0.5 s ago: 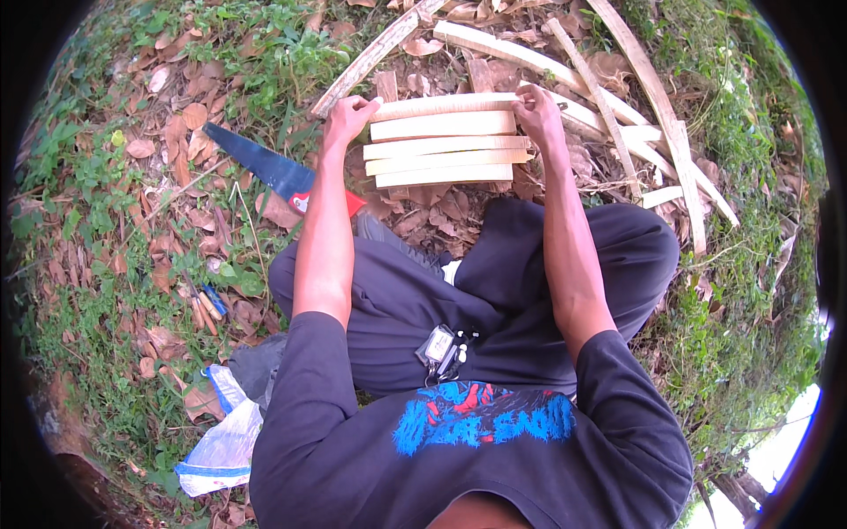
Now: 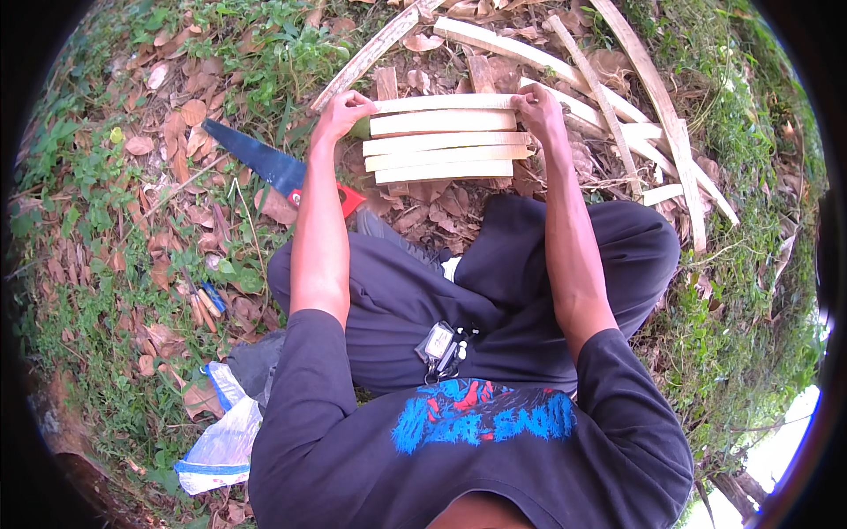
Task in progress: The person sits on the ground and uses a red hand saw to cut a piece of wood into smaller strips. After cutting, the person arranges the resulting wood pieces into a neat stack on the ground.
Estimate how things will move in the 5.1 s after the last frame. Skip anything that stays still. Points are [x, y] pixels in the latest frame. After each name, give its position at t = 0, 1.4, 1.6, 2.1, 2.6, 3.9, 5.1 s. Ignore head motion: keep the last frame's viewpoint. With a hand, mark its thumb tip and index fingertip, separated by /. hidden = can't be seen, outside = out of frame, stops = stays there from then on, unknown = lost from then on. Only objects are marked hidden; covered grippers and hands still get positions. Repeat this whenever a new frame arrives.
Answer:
left hand: [375, 109]/[369, 108] [377, 93]/[361, 111] [383, 98]/[365, 113] [383, 96]/[363, 116] [377, 95]/[364, 104] [369, 82]/[363, 100] [370, 89]/[359, 107]
right hand: [516, 99]/[522, 95] [508, 93]/[523, 102] [510, 93]/[524, 102] [509, 89]/[522, 106] [509, 90]/[521, 104] [512, 82]/[526, 111] [509, 92]/[521, 114]

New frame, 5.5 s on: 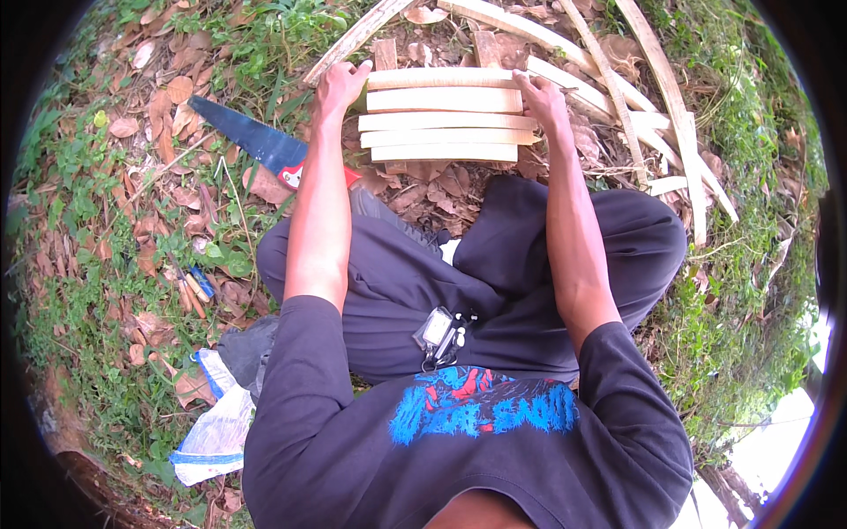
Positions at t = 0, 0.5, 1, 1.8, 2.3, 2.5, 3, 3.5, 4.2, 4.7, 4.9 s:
short pale wood strip with bark side: [442, 77] [444, 69] [446, 74] [449, 42] [606, 140] [545, 252] [463, 270] [508, 231] [534, 232] [526, 260] [529, 258]
small wooden-handled knife: [183, 291] [183, 291] [183, 291] [183, 291] hidden hidden hidden [177, 271] [214, 325] [502, 257] [507, 258]
left hand: [369, 66]/[356, 78] [367, 62]/[358, 68] [369, 68]/[360, 74] [233, 85]/[234, 89] [193, 278]/[193, 285] [194, 275]/[188, 278] [192, 281]/[191, 284] [187, 282]/[180, 278] [234, 295]/[238, 287] [491, 270]/[459, 293] [497, 269]/[462, 295]
right hand: [517, 73]/[523, 93] [520, 73]/[527, 85] [521, 77]/[525, 89] [538, 0]/[542, 13] [698, 43]/[667, 32] [562, 121]/[529, 133] [495, 315]/[497, 316] [533, 259]/[530, 227] [547, 248]/[543, 220] [531, 309]/[522, 260] [528, 311]/[527, 257]

